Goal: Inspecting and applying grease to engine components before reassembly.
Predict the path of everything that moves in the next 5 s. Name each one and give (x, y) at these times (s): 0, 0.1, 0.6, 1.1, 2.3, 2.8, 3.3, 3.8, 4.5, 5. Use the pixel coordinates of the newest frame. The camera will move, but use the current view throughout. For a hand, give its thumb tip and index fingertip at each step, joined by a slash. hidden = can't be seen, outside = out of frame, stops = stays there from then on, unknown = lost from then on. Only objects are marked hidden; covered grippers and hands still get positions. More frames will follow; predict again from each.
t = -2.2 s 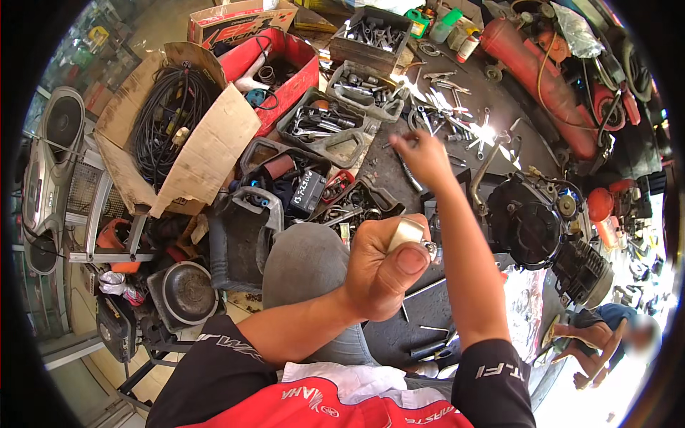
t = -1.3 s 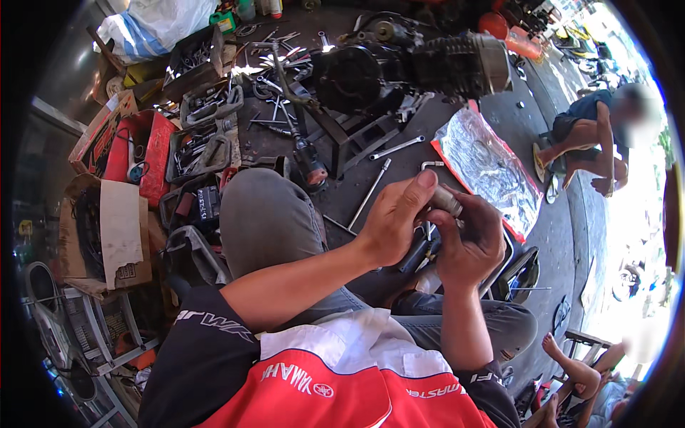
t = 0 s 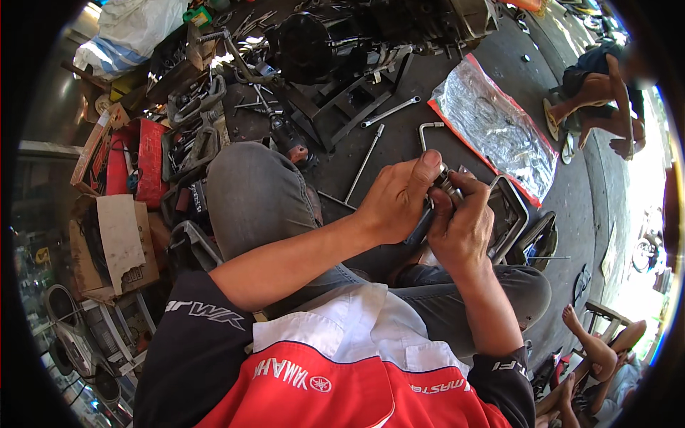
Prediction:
long-handled steel ratchet wrench: (441, 178) (444, 187) (430, 193) (423, 156) (447, 106) (427, 151) (432, 157) (434, 94) (434, 92) (346, 168)
small steel socket: (452, 190) (450, 195) (388, 117) (379, 94) (384, 90) (378, 86) (372, 82) (365, 79) stops
left hand: (434, 153)/(434, 187) (437, 159)/(440, 191) (369, 117)/(395, 134) (371, 105)/(386, 110) (376, 92)/(391, 94) (383, 90)/(383, 87) (381, 91)/(379, 93) (368, 88)/(371, 90) stops
right hand: (430, 188)/(455, 175) (430, 192)/(453, 177) (430, 232)/(436, 197) (417, 192)/(430, 183) (504, 107)/(488, 101) (411, 143)/(414, 130) (404, 128)/(411, 117) (444, 87)/(427, 87) (442, 86)/(425, 85) (363, 128)/(378, 118)

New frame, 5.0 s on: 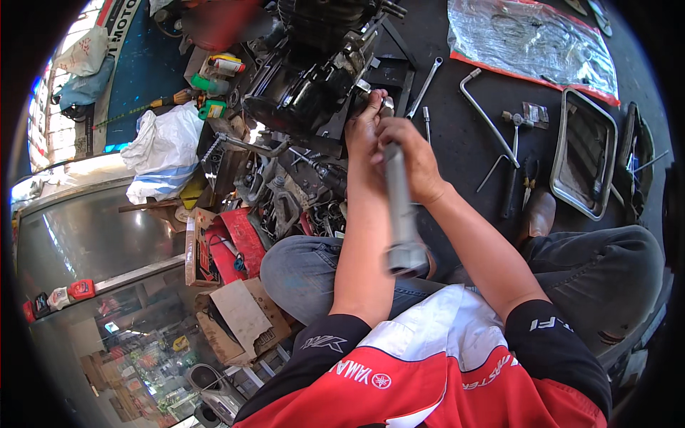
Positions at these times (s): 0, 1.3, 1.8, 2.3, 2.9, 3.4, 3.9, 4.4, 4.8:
long-handled steel ratchet wrench: (396, 187) (416, 66) (388, 187) (417, 63) (457, 70) (467, 91) (433, 54) (457, 126) (425, 56)
small steel socket: (364, 87) (367, 87) (366, 88) (368, 88) (366, 87) (369, 87) (369, 87) (371, 85) (378, 80)
left hand: (373, 92)/(379, 91) (376, 95)/(383, 93) (374, 93)/(383, 94) (378, 95)/(383, 94) (377, 95)/(381, 92) (380, 94)/(383, 93) (378, 95)/(384, 93) (380, 91)/(385, 93) (386, 90)/(393, 87)
right hand: (382, 146)/(386, 130) (421, 53)/(410, 62) (377, 153)/(382, 133) (415, 54)/(407, 64) (425, 74)/(418, 72) (425, 92)/(420, 86) (425, 51)/(414, 60) (411, 122)/(410, 102) (431, 47)/(418, 57)

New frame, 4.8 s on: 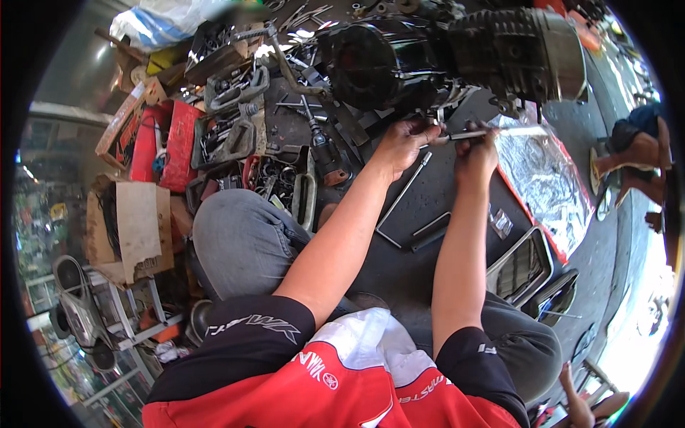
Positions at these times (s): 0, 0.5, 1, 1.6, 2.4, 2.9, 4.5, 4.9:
long-handled steel ratchet wrench: (487, 133) (505, 185) (500, 144) (448, 216) (463, 215) (471, 124) (487, 128) (469, 217)
right hand: (494, 129)/(476, 124) (473, 166)/(475, 156) (509, 139)/(491, 132) (428, 181)/(446, 167) (445, 182)/(451, 169) (484, 116)/(470, 113) (507, 118)/(491, 116) (446, 198)/(463, 183)

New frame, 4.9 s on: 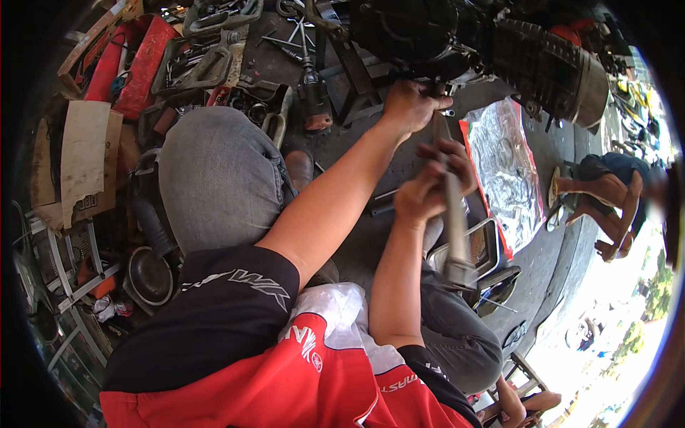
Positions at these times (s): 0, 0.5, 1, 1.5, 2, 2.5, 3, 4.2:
long-handled steel ratchet wrench: (453, 193) (478, 118) (494, 174) (480, 183) (505, 163) (502, 187) (493, 189) (501, 177)
left hand: (449, 104)/(440, 100) (448, 105)/(441, 102) (449, 105)/(443, 100) (445, 104)/(441, 98) (448, 103)/(443, 98) (449, 97)/(447, 97) (449, 97)/(448, 96) (466, 36)/outside
right hand: (447, 169)/(462, 159) (505, 123)/(488, 113) (498, 171)/(494, 153) (490, 185)/(481, 161) (524, 168)/(509, 148) (499, 175)/(494, 151) (488, 151)/(474, 141) (499, 155)/(486, 149)

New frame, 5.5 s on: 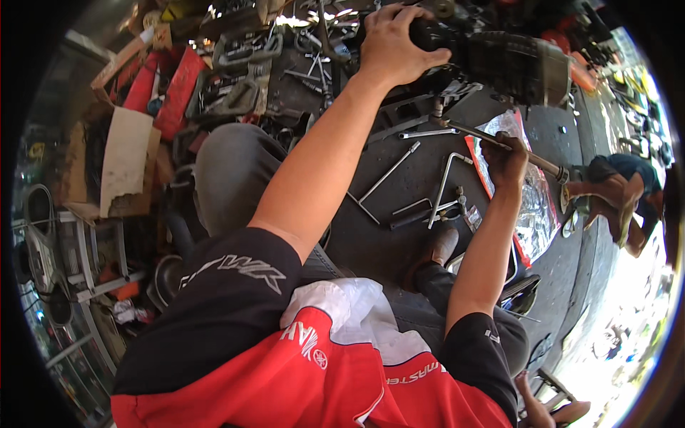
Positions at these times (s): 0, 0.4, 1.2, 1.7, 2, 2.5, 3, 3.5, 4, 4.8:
long-handled steel ratchet wrench: (501, 144) (457, 205) (390, 206) stops
small steel socket: (438, 108) (402, 204) (374, 221) stops
rectangular metal tray: (507, 262) (507, 262) (507, 262) (497, 274) (498, 273) (486, 249) (461, 201) (429, 165) (427, 139) (427, 143)
black-handled cleaning brush: hidden hidden hidden (506, 286) (506, 286) (506, 286) (506, 286) (450, 171) (450, 164) (489, 71)
left hand: (444, 53)/(419, 12) (421, 65)/(425, 11) (373, 150)/(393, 94) (380, 188)/(414, 127) (403, 189)/(434, 138) (447, 243)/(450, 210) (422, 177)/(409, 184) (398, 162)/(393, 174) (401, 140)/(399, 150) (404, 137)/(404, 143)
right hand: (506, 137)/(495, 136) (451, 190)/(442, 195) (409, 207)/(408, 210) (450, 279)/(434, 290) (451, 278)/(447, 281) (451, 271)/(454, 272) (450, 245)/(454, 242) (450, 170)/(460, 166) (458, 173)/(465, 169) (497, 72)/(498, 88)

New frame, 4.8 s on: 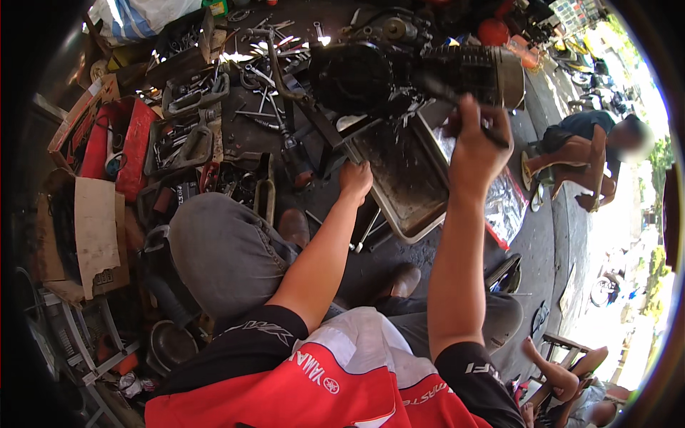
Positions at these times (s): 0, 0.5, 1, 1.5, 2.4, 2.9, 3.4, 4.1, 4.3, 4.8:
rectangular metal tray: (402, 178) (396, 179) (393, 184) (392, 181) (389, 179) (411, 183) (448, 189) (451, 183) (449, 178) (422, 173)
black-handled cleaning brush: (462, 109) (447, 90) (437, 147) (413, 155) (321, 141) (411, 153) (432, 171) (479, 154) (515, 146) (453, 34)
left hand: (365, 160)/(366, 165) (371, 170)/(364, 169) (368, 165)/(364, 168) (371, 168)/(365, 166) (374, 157)/(366, 156) (369, 167)/(362, 171) (361, 159)/(362, 159) (348, 168)/(347, 170) (348, 166)/(351, 166) (356, 172)/(356, 173)
right hand: (457, 92)/(458, 106) (446, 79)/(450, 96) (443, 126)/(440, 139) (412, 138)/(417, 151) (355, 128)/(362, 129) (407, 136)/(406, 146) (389, 142)/(389, 151) (441, 136)/(434, 144) (446, 117)/(444, 129) (410, 20)/(415, 24)

